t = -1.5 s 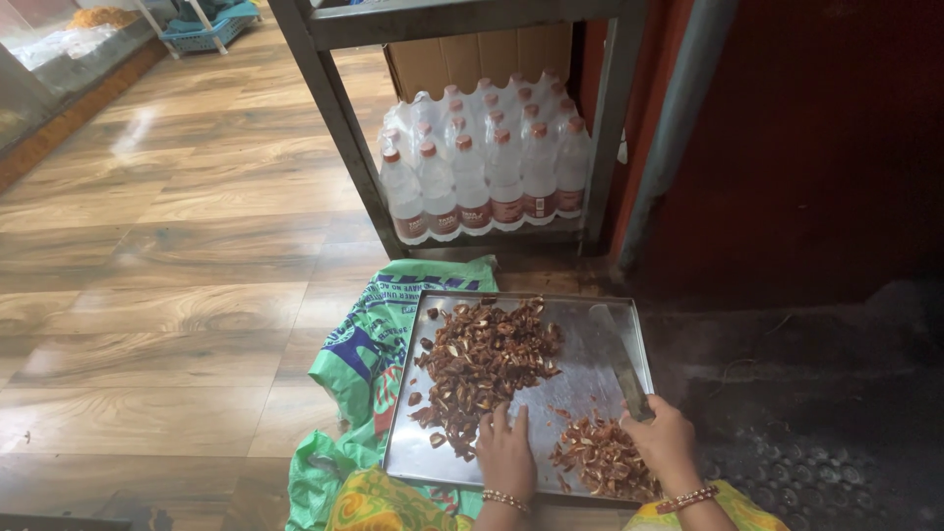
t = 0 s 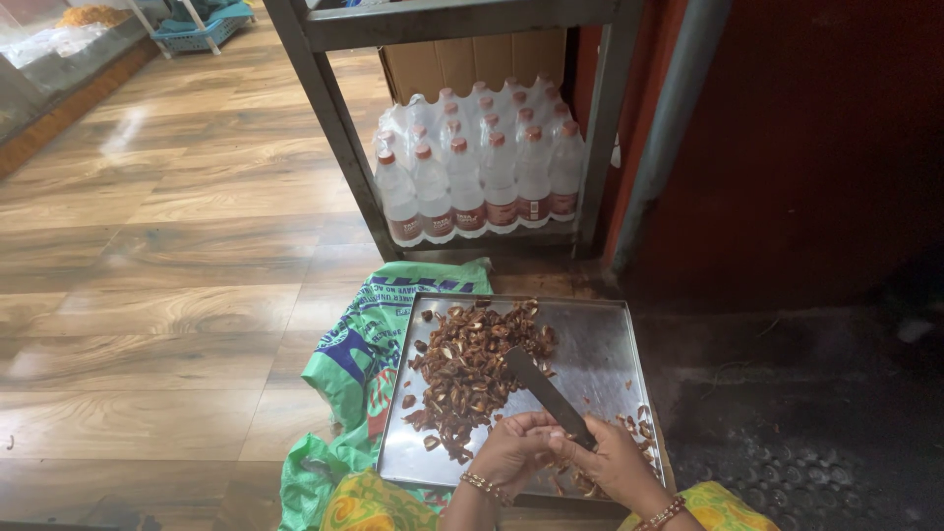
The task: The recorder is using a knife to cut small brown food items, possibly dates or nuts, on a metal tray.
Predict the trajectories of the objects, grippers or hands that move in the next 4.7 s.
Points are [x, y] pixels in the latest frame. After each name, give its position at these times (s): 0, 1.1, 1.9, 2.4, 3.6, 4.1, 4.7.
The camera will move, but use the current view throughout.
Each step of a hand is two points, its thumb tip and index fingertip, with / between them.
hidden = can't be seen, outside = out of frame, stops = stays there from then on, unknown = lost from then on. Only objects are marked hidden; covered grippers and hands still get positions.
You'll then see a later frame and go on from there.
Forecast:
long kitchen knife: [555, 404] [612, 378] [631, 371] [626, 371] [616, 375] [610, 373] [610, 366]
left hand: [555, 434]/[558, 422] [555, 456]/[550, 434] [540, 459]/[546, 413] [578, 467]/[587, 435] [569, 460]/[570, 445] [440, 438]/[441, 426] [455, 452]/[455, 438]
right hand: [555, 444]/[563, 444] [609, 432]/[625, 411] [623, 420]/[637, 406] [623, 412]/[639, 406] [614, 415]/[627, 409] [608, 416]/[624, 409] [606, 408]/[612, 407]

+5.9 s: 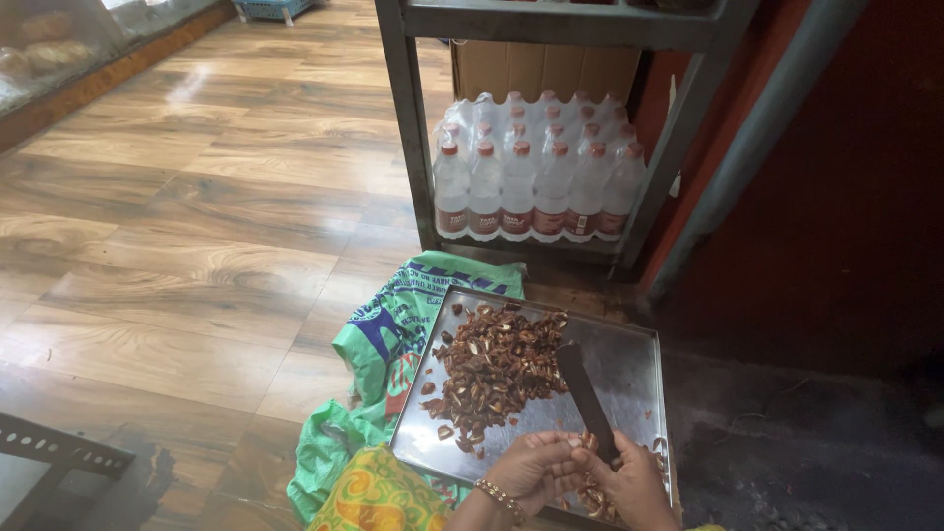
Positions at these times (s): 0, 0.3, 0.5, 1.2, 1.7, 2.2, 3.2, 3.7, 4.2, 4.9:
long kitchen knife: [590, 409] [585, 409] [624, 391] [610, 404] [599, 408] [593, 408] [648, 400] [635, 409] [585, 415] [587, 428]
small brown date piece: [577, 442] [570, 427] [558, 415] [587, 444] [593, 441] [579, 437] hidden hidden hidden hidden
small brown date piece: hidden hidden hidden hidden hidden hidden hidden [522, 413] [577, 440] [587, 454]
left hand: [573, 440]/[582, 440] [564, 432]/[566, 429] [555, 427]/[556, 423] [580, 444]/[592, 448] [582, 446]/[593, 447] [565, 438]/[571, 441] [479, 432]/[479, 430] [527, 419]/[519, 418] [564, 435]/[572, 432] [575, 450]/[581, 448]
right hand: [578, 454]/[585, 444] [579, 451]/[574, 448] [610, 434]/[609, 432] [593, 448]/[592, 444] [587, 449]/[586, 446] [589, 447]/[582, 446] [638, 445]/[653, 441] [628, 452]/[643, 454] [581, 459]/[574, 442] [580, 467]/[577, 459]

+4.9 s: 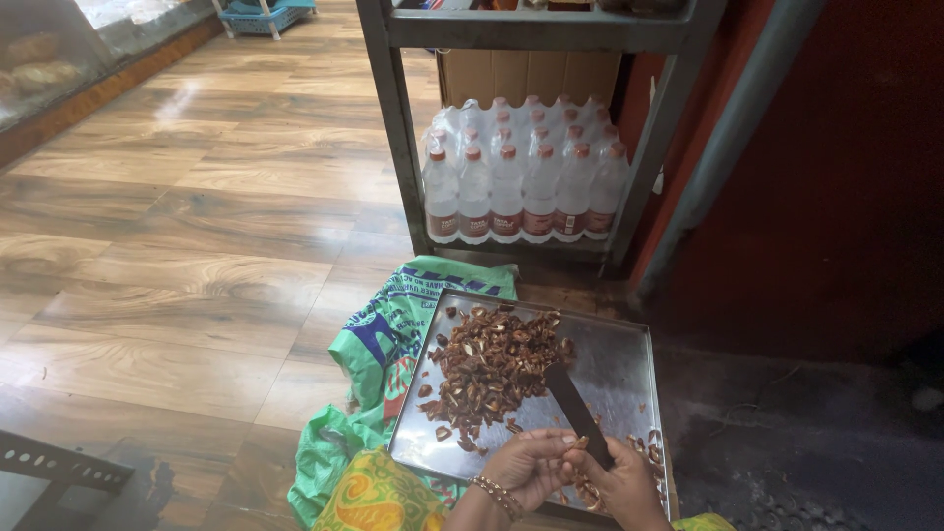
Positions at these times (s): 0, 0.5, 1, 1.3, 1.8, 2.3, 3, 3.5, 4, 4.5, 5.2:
long kitchen knife: [580, 419] [578, 420] [578, 408] [575, 414] [579, 413] [575, 418] [607, 410] [652, 393] [656, 387] [657, 389] [624, 385]
left hand: [568, 439]/[573, 437] [567, 441]/[579, 437] [574, 438]/[582, 434] [574, 443]/[582, 439] [569, 434]/[581, 428] [569, 437]/[579, 439] [577, 451]/[576, 445] [592, 462]/[587, 457] [591, 475]/[600, 467] [524, 435]/[525, 428] [586, 418]/[592, 407]
right hand: [574, 457]/[571, 450] [574, 455]/[569, 457] [590, 438]/[577, 453] [587, 445]/[577, 459] [580, 440]/[574, 443] [573, 457]/[567, 450] [625, 427]/[647, 459] [643, 440]/[666, 447] [661, 408]/[668, 435] [658, 408]/[669, 433] [635, 417]/[612, 425]

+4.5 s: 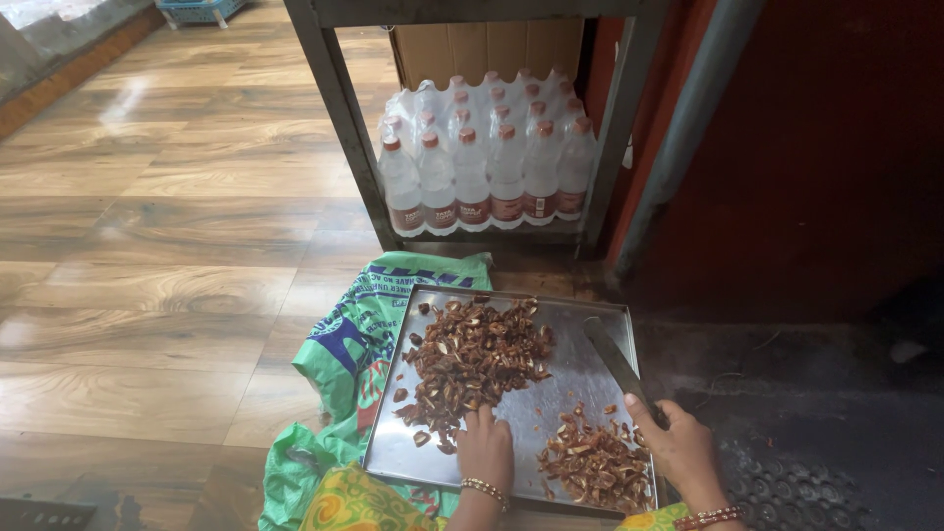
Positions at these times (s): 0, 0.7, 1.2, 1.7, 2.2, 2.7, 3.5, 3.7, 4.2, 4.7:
long kitchen knife: [627, 379] [593, 379] [578, 394] [575, 394] [562, 400] [553, 406] [617, 380] stops
left hand: [497, 438]/[498, 430] [554, 420]/[561, 406] [561, 432]/[575, 424] [563, 433]/[574, 430] [561, 437]/[569, 436] [562, 431]/[569, 422] [575, 447]/[576, 435] [579, 452]/[580, 440] [564, 509]/[566, 476] [408, 452]/[411, 439]
right hand: [629, 400]/[642, 423] [606, 412]/[583, 422] [572, 448]/[567, 429] [567, 452]/[563, 425] [563, 445]/[557, 439] [565, 441]/[560, 445] [627, 407]/[631, 426] [621, 419]/[633, 426] [620, 435]/[629, 417] [620, 431]/[637, 415]

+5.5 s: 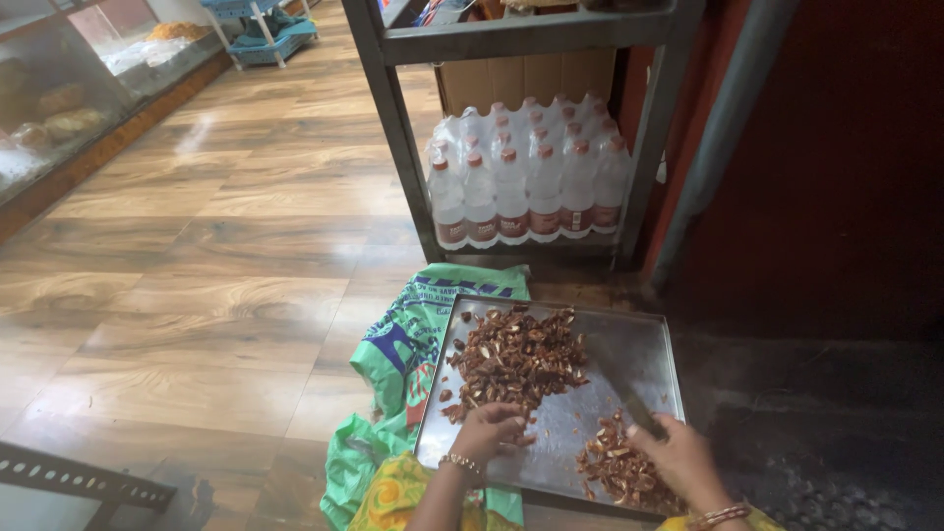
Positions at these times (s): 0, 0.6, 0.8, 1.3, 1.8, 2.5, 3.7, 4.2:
long kitchen knife: [628, 398] [593, 391] [588, 396] [604, 388] [625, 374] [595, 384] [601, 384] [622, 391]
left hand: [520, 422]/[522, 410] [580, 429]/[589, 420] [579, 432]/[588, 425] [569, 420]/[563, 412] [573, 421]/[569, 408] [597, 433]/[586, 425] [596, 426]/[601, 425] [587, 433]/[597, 429]
right hand: [630, 429]/[642, 426] [589, 439]/[590, 417] [585, 443]/[589, 428] [601, 431]/[603, 426] [620, 426]/[616, 407] [596, 436]/[598, 414] [611, 429]/[605, 424] [632, 434]/[628, 426]

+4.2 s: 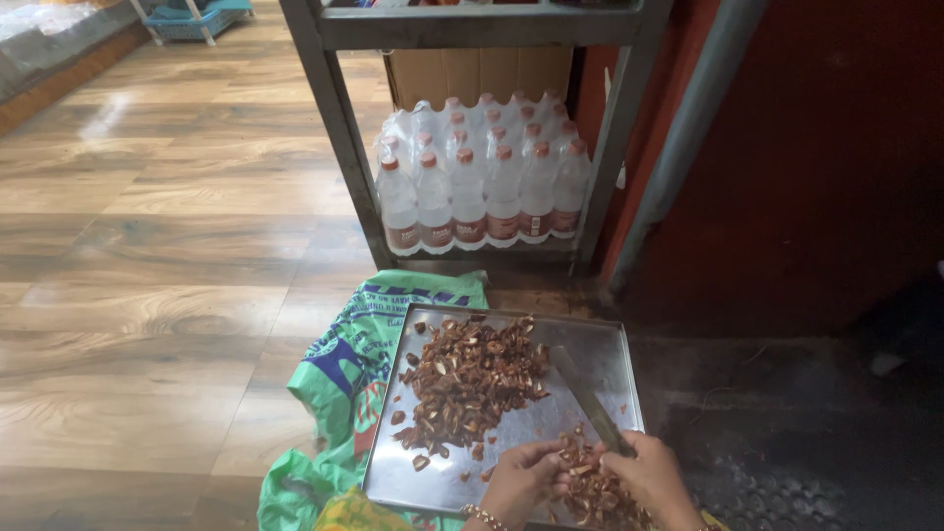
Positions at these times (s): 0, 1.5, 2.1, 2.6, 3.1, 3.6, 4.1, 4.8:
long kitchen knife: [592, 407] [628, 398] [631, 383] [565, 406] [589, 393] [560, 413] [546, 420] [559, 403]
left hand: [557, 455]/[567, 450] [497, 465]/[476, 442] [438, 450]/[424, 439] [551, 460]/[546, 459] [546, 443]/[552, 443] [553, 446]/[556, 450] [549, 452]/[551, 452] [558, 446]/[568, 446]
right hand: [603, 454]/[598, 444] [623, 433]/[631, 428] [634, 422]/[627, 420] [563, 451]/[558, 445] [573, 440]/[570, 435] [554, 465]/[559, 456] [551, 468]/[555, 463] [568, 442]/[566, 468]

